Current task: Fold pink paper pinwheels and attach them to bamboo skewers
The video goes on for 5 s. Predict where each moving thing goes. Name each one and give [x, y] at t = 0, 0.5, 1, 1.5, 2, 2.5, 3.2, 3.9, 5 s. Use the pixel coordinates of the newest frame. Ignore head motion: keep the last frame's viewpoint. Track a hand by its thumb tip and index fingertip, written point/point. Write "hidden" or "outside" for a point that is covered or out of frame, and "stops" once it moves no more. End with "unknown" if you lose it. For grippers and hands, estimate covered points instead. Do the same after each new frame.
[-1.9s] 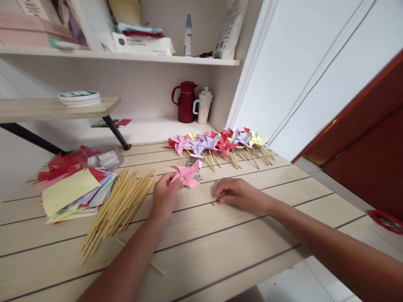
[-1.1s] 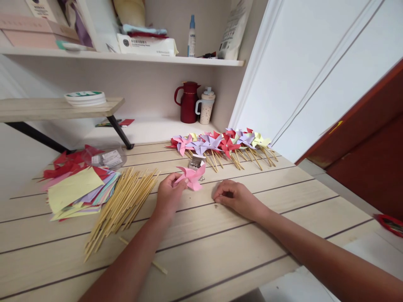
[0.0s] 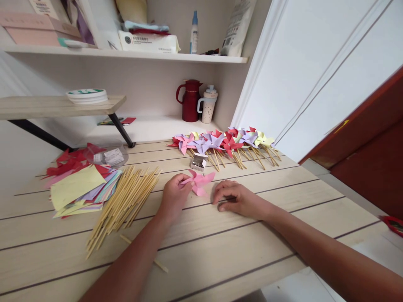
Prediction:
pink paper pinwheel: [199, 182] [200, 182] [199, 182] [200, 182] [200, 183] [200, 183] [201, 186] [202, 189] [202, 193]
left hand: [194, 183]/[194, 185] [194, 183]/[194, 185] [193, 183]/[194, 186] [194, 183]/[194, 186] [194, 183]/[195, 185] [194, 184]/[196, 184] [194, 186]/[196, 187] [196, 187]/[198, 188] [194, 190]/[199, 192]
right hand: [217, 210]/[215, 207] [219, 207]/[222, 206] [224, 210]/[225, 211] [231, 208]/[226, 212] [231, 208]/[228, 211] [233, 209]/[230, 212] [232, 215]/[232, 214] [231, 206]/[229, 211] [235, 201]/[233, 203]

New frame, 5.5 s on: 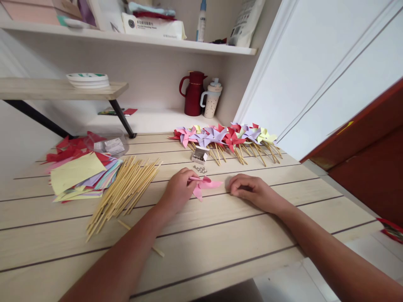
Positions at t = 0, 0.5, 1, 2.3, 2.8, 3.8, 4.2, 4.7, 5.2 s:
small metal thumbtack: hidden [231, 193] [231, 193] [239, 202] [241, 207] [243, 210] stops
right hand: [232, 193]/[233, 197] [236, 186]/[235, 190] [235, 191]/[233, 193] [237, 196]/[233, 202] [239, 202]/[242, 207] [236, 204]/[238, 206] [235, 202]/[240, 206] [243, 213]/[238, 211] [245, 212]/[237, 207]

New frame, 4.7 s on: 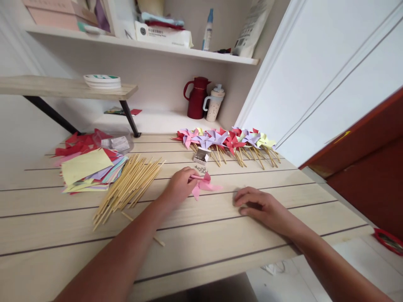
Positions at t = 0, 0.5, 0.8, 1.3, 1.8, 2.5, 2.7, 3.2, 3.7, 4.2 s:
small metal thumbtack: [243, 210] [243, 210] hidden hidden hidden [247, 205] [248, 206] [223, 195] [197, 182] [213, 172]
right hand: [241, 211]/[237, 209] [243, 211]/[236, 206] [242, 206]/[241, 210] [243, 208]/[241, 208] [246, 207]/[240, 196] [250, 203]/[251, 208] [251, 203]/[253, 211] [226, 194]/[227, 199] [198, 179]/[201, 184] [214, 171]/[215, 175]

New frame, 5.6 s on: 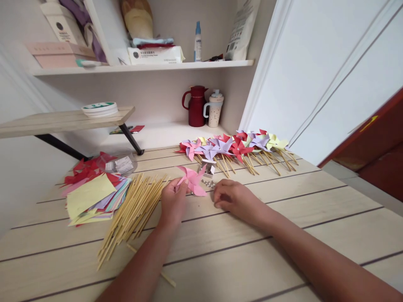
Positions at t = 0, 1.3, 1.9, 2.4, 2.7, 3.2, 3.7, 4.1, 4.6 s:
pink paper pinwheel: [191, 180] [191, 179] [212, 194] [210, 192] [209, 191] [208, 191] [208, 191] [208, 191] [207, 195]
left hand: [188, 180]/[189, 188] [186, 179]/[189, 186] [203, 188]/[208, 192] [202, 188]/[206, 189] [202, 188]/[206, 189] [201, 188]/[207, 188] [201, 187]/[206, 188] [201, 188]/[206, 187] [200, 191]/[206, 192]
right hand: [219, 200]/[218, 205] [219, 196]/[218, 164] [213, 219]/[209, 173] [218, 212]/[210, 173] [217, 210]/[208, 175] [214, 209]/[206, 176] [214, 211]/[206, 177] [213, 211]/[206, 176] [212, 219]/[203, 183]

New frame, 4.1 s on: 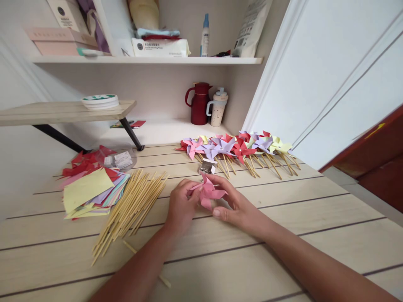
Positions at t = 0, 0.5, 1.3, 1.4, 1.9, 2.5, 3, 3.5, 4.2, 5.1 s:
pink paper pinwheel: [208, 191] [206, 195] [205, 202] [205, 201] [205, 188] [206, 190] [209, 189] [212, 177] [210, 177] [208, 181]
left hand: [200, 187]/[206, 187] [199, 191]/[205, 192] [202, 209]/[209, 199] [201, 203]/[209, 199] [199, 186]/[202, 189] [201, 186]/[202, 189] [203, 188]/[206, 191] [204, 182]/[202, 173] [208, 184]/[208, 183] [204, 185]/[205, 190]
right hand: [213, 212]/[206, 176] [211, 220]/[203, 183] [217, 235]/[196, 209] [216, 231]/[197, 203] [214, 197]/[211, 173] [210, 191]/[208, 185] [210, 191]/[211, 194] [217, 182]/[220, 193] [216, 182]/[217, 192] [211, 188]/[211, 188]

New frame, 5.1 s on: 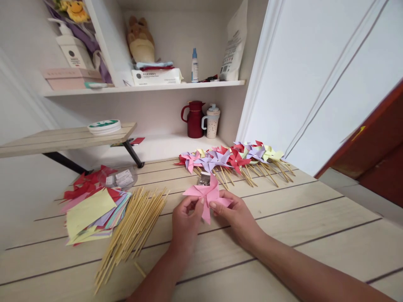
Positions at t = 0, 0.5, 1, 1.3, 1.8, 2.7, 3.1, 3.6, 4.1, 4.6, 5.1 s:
pink paper pinwheel: [207, 195] [208, 196] [205, 196] [207, 196] [213, 194] [215, 195] [217, 193] [213, 203] [213, 205] [207, 205] [177, 186]
left hand: [204, 200]/[206, 204] [204, 201]/[207, 204] [203, 201]/[205, 203] [202, 200]/[205, 202] [209, 201]/[212, 202] [211, 208]/[217, 206] [216, 212]/[219, 205] [208, 211]/[213, 209] [210, 213]/[214, 211] [209, 205]/[210, 203] [192, 197]/[187, 198]
right hand: [211, 203]/[210, 202] [213, 203]/[225, 200] [213, 199]/[216, 201] [211, 204]/[216, 182] [210, 207]/[210, 206] [213, 204]/[213, 202] [214, 201]/[214, 201] [208, 215]/[212, 214] [210, 217]/[212, 217] [301, 191]/[299, 191] [276, 236]/[273, 240]

